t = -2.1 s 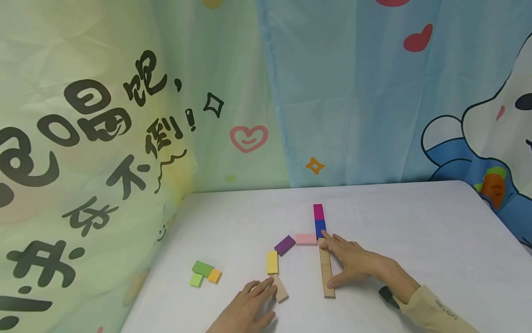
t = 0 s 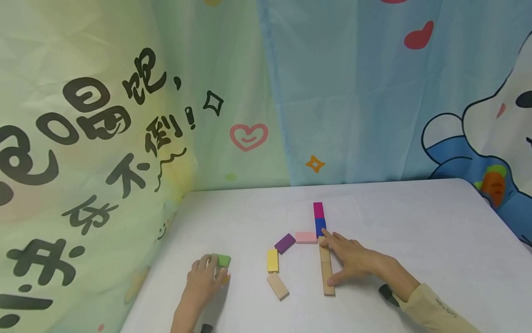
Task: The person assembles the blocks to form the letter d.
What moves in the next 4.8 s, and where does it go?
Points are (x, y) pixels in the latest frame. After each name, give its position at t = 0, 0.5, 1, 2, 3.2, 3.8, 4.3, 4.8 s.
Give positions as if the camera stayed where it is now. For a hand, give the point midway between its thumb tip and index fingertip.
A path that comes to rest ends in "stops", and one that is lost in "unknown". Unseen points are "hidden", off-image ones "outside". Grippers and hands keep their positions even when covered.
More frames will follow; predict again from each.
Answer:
green rectangular block: (220, 261) (239, 276) (284, 319) (300, 302) stops
light green square block: (197, 278) (197, 278) (197, 278) (197, 278) hidden (196, 290) (255, 302) (324, 317)
orange square block: (228, 277) (224, 281) (220, 285) stops
left hand: (229, 260) (250, 282) outside (316, 318) (215, 276) (214, 296) unknown

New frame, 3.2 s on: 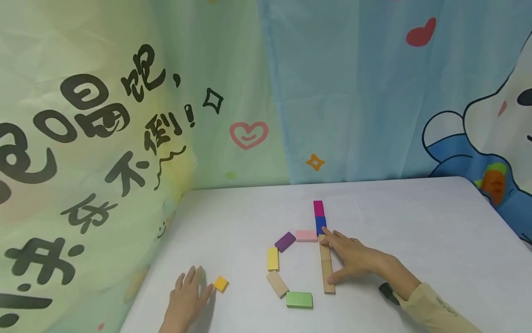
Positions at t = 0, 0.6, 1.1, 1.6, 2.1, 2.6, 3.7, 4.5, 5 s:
light green square block: hidden (196, 288) (255, 300) (324, 315) (320, 303) stops
orange square block: (221, 284) (221, 284) (221, 284) (221, 284) (221, 284) (221, 284) (221, 284) (241, 293) (330, 330)
left hand: (216, 275) (214, 294) unknown

